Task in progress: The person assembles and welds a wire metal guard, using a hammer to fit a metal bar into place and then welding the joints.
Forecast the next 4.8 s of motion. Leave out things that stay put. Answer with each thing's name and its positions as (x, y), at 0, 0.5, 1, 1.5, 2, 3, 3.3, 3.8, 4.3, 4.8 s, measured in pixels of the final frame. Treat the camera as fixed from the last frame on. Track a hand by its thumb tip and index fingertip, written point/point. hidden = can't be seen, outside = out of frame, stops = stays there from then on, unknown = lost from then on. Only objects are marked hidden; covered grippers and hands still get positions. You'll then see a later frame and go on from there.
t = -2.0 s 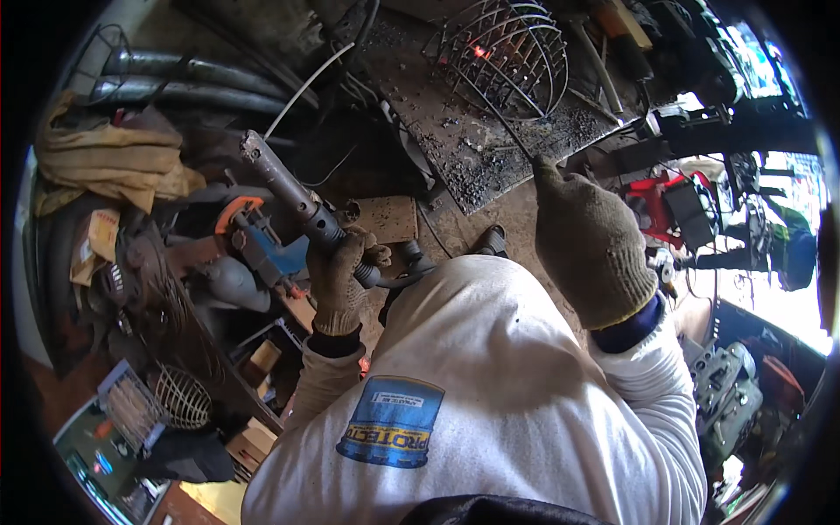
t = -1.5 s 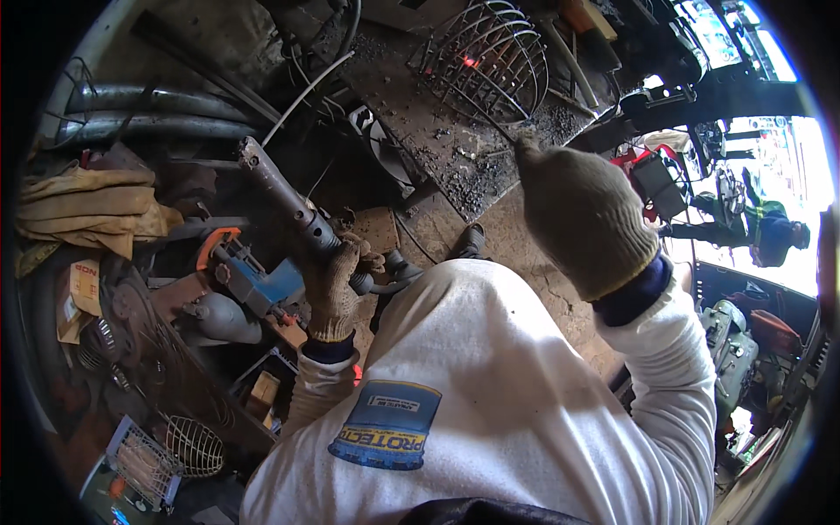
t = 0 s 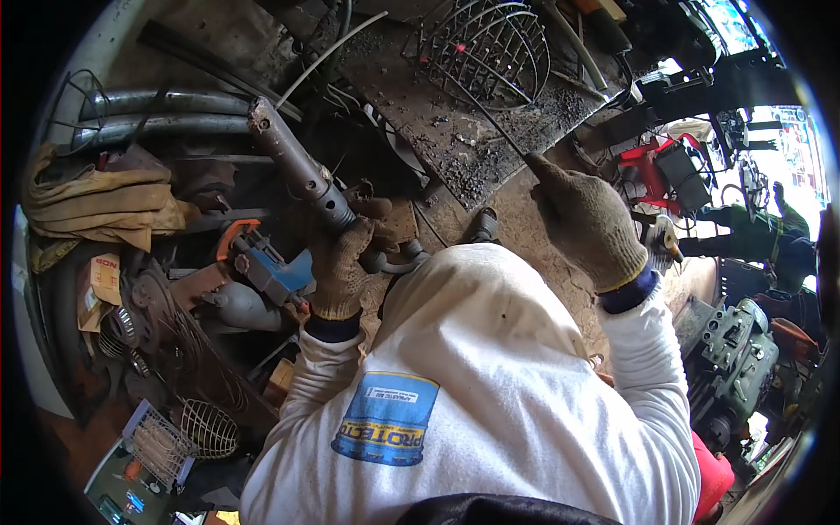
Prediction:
welding electrode holder: (312, 181) (298, 163) (253, 224) (252, 230) (233, 217) (227, 225) (228, 228) (231, 232) (237, 226) (241, 229)
thin straight metal rod: (492, 121) (389, 191) (353, 233) (351, 238) (325, 232) (316, 239) (319, 240) (321, 243) (325, 238) (329, 239)
metal-handled hammer: (575, 43) (575, 43) (563, 27) (598, 81) (462, 177) (445, 166) (443, 164) (449, 178) (430, 160) (457, 131)
left hand: (362, 226)/(358, 193) (348, 202)/(357, 160) (302, 236)/(298, 206) (299, 240)/(292, 212) (275, 233)/(272, 207) (266, 240)/(263, 215) (269, 240)/(265, 215) (272, 242)/(265, 218) (276, 238)/(271, 213) (279, 240)/(274, 214)
right hand: (544, 194)/(534, 158) (464, 221)/(446, 199) (560, 44)/(566, 39) (586, 70)/(582, 75) (476, 135)/(454, 133) (468, 126)/(444, 118) (460, 123)/(438, 122) (471, 133)/(447, 132) (429, 167)/(429, 143) (455, 154)/(462, 127)

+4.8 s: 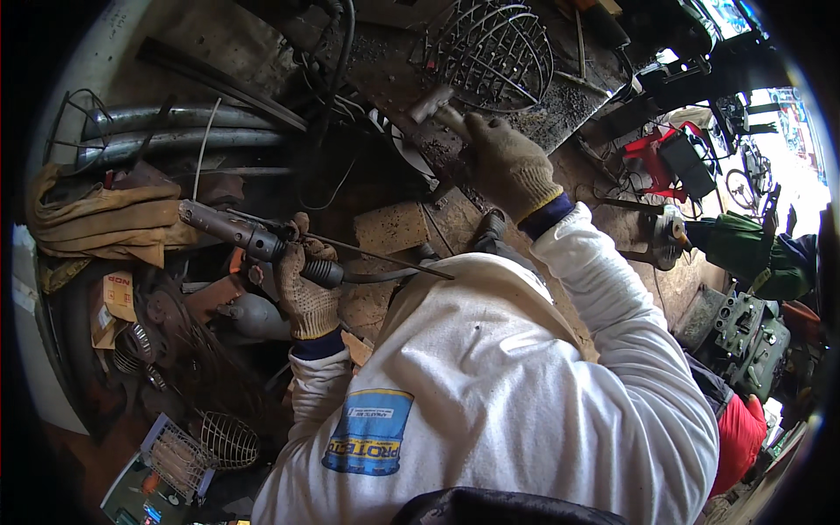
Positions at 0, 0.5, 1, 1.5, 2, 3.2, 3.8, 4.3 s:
welding electrode holder: (257, 240) (258, 235) (260, 252) (398, 253) (467, 204) (344, 267) (364, 274) (520, 133)
thin straight metal rod: (345, 245) (348, 241) (353, 244) (473, 228) (516, 177) (613, 78) hidden hidden
metal-handled hammer: (466, 134) (469, 148) (609, 74) (567, 22) (583, 27) stops
left hand: (296, 249)/(289, 223) (300, 243)/(290, 223) (293, 255)/(290, 224) (436, 246)/(421, 222) (517, 196)/(477, 176) (403, 272)/(385, 235) (431, 277)/(413, 245) (573, 195)/(542, 155)
right hand: (466, 157)/(471, 129) (470, 171)/(477, 140) (597, 81)/(601, 67) (556, 23)/(551, 8) (590, 188)/(561, 180) (630, 139)/(615, 133) (563, 47)/(563, 29) (554, 237)/(542, 182)

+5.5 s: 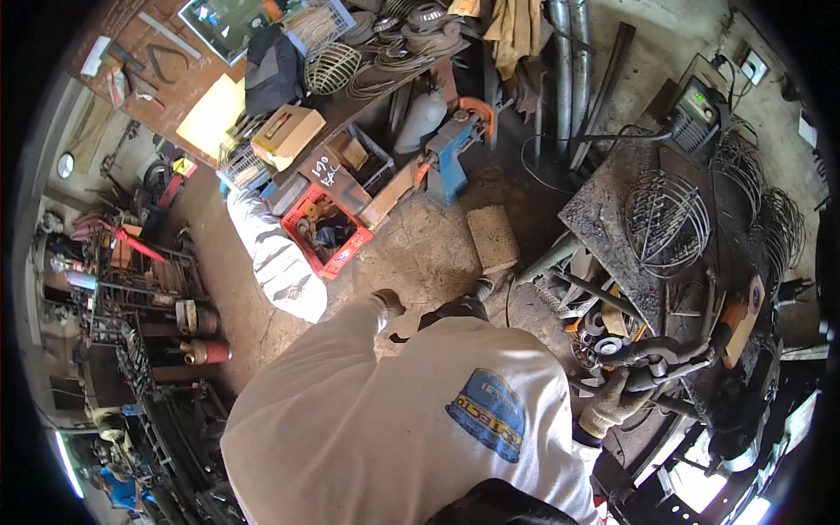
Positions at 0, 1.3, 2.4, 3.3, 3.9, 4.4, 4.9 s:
welding electrode holder: (656, 373) (654, 359) (660, 392) (678, 380) (691, 363) (688, 369) (649, 381)
curved metal wire bar: hidden hidden hidden hidden hidden (351, 111) (384, 40)
left hand: (399, 311)/(391, 309) (360, 96)/(356, 100) (359, 94)/(352, 99) (346, 97)/(339, 104) (354, 99)/(351, 103) (347, 102)/(349, 101) (354, 70)/(360, 70)
right hand: (623, 365)/(657, 364) (651, 347)/(668, 360) (635, 363)/(652, 377) (646, 359)/(663, 370) (653, 340)/(670, 348) (649, 340)/(666, 348) (641, 359)/(657, 367)

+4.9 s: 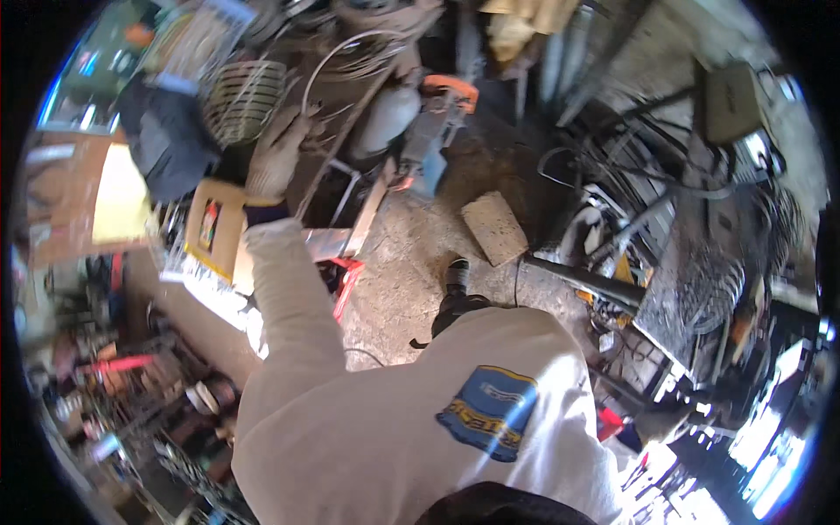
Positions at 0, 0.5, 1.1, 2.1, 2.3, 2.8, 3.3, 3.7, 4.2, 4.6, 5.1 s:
welding electrode holder: (682, 413) (691, 431) (699, 407) (709, 393) (708, 392) (716, 386) (717, 381) (717, 386) (720, 384) (723, 380) (716, 386)
curved metal wire bar: (336, 50) (689, 226) (716, 266) (708, 271) (707, 273) (706, 266) (706, 260) (701, 252) (701, 257) (706, 253) (715, 245)
left hand: (302, 121)/(311, 114) (650, 228)/(647, 211) (701, 263)/(701, 249) (679, 256)/(685, 244) (679, 267)/(685, 252) (678, 256)/(681, 248) (677, 255)/(680, 243) (660, 246)/(660, 233) (662, 248)/(665, 240) (677, 250)/(675, 236) (684, 256)/(681, 249)
right hand: (678, 398)/(688, 399) (680, 421)/(683, 416) (689, 405)/(693, 398) (681, 386)/(699, 386) (682, 387)/(695, 384) (702, 386)/(703, 378) (692, 381)/(707, 375) (690, 383)/(707, 380) (694, 387)/(710, 381) (708, 382)/(708, 378) (704, 387)/(705, 378)

